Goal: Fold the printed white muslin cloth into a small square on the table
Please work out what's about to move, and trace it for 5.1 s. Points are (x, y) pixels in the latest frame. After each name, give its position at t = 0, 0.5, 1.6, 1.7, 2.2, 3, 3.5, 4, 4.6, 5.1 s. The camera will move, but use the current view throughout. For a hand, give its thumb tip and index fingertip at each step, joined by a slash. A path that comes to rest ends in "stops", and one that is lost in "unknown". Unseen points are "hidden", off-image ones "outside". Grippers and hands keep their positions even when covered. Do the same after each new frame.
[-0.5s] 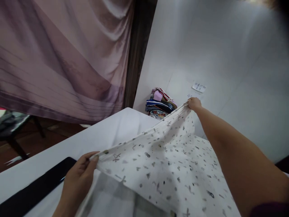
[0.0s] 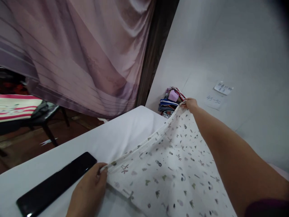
printed white muslin cloth: (181, 172) (162, 169) (221, 190) (228, 198) (246, 213) (242, 202) (248, 204) (239, 201) (246, 207) (241, 204)
left hand: (107, 168)/(107, 166) (107, 171)/(108, 168) (108, 168)/(106, 162) (109, 165)/(107, 161) (111, 162)/(110, 154) (114, 161)/(113, 156) (115, 162)/(114, 158) (114, 162)/(114, 158) (111, 161)/(112, 156) (112, 167)/(112, 161)

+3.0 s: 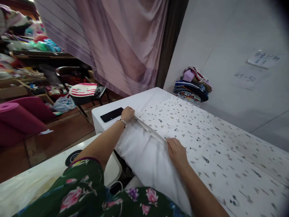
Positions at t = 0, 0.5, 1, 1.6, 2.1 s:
right hand: (170, 143)/(165, 140) (172, 146)/(166, 148) (168, 146)/(167, 147) (167, 151)/(163, 153) (166, 155)/(162, 154)

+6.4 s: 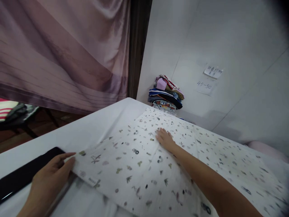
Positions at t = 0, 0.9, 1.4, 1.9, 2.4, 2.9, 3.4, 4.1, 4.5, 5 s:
printed white muslin cloth: (192, 148) (207, 178) (217, 189) (217, 187) (210, 177) (210, 177) (209, 176) (211, 181) (212, 180) (209, 170)
right hand: (157, 136)/(157, 131) outside/(163, 208) outside outside/(172, 195) outside outside outside outside outside outside

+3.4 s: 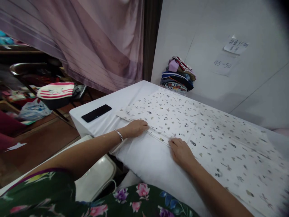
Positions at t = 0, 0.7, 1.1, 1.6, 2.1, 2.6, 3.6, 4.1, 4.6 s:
right hand: (173, 148)/(168, 143) (183, 154)/(173, 145) (184, 155)/(177, 151) (187, 158)/(179, 150) (179, 152)/(175, 147) (187, 148)/(182, 146) (183, 156)/(180, 154) (185, 159)/(180, 155) (199, 155)/(190, 151)

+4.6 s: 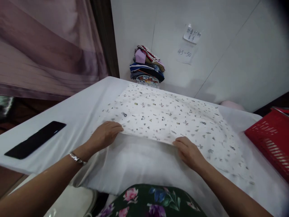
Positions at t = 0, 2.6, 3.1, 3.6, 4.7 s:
printed white muslin cloth: (172, 118) (164, 113) (165, 114) (167, 118) (170, 120)
right hand: (176, 148)/(169, 147) (230, 155)/(223, 154) (230, 160)/(223, 159) (229, 173)/(219, 163) (210, 160)/(203, 157)

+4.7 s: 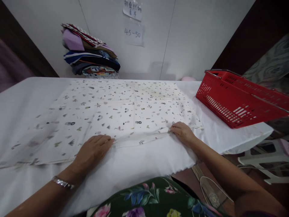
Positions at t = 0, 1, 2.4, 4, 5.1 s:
printed white muslin cloth: (129, 108) (128, 109) (128, 109) (130, 98) (134, 106)
left hand: (108, 144)/(114, 140) (112, 142)/(115, 141) (106, 148)/(114, 147) (102, 118)/(109, 117) (105, 137)/(113, 136)
right hand: (173, 129)/(169, 129) (173, 132)/(168, 131) (178, 131)/(172, 129) (193, 110)/(188, 110) (207, 126)/(202, 124)

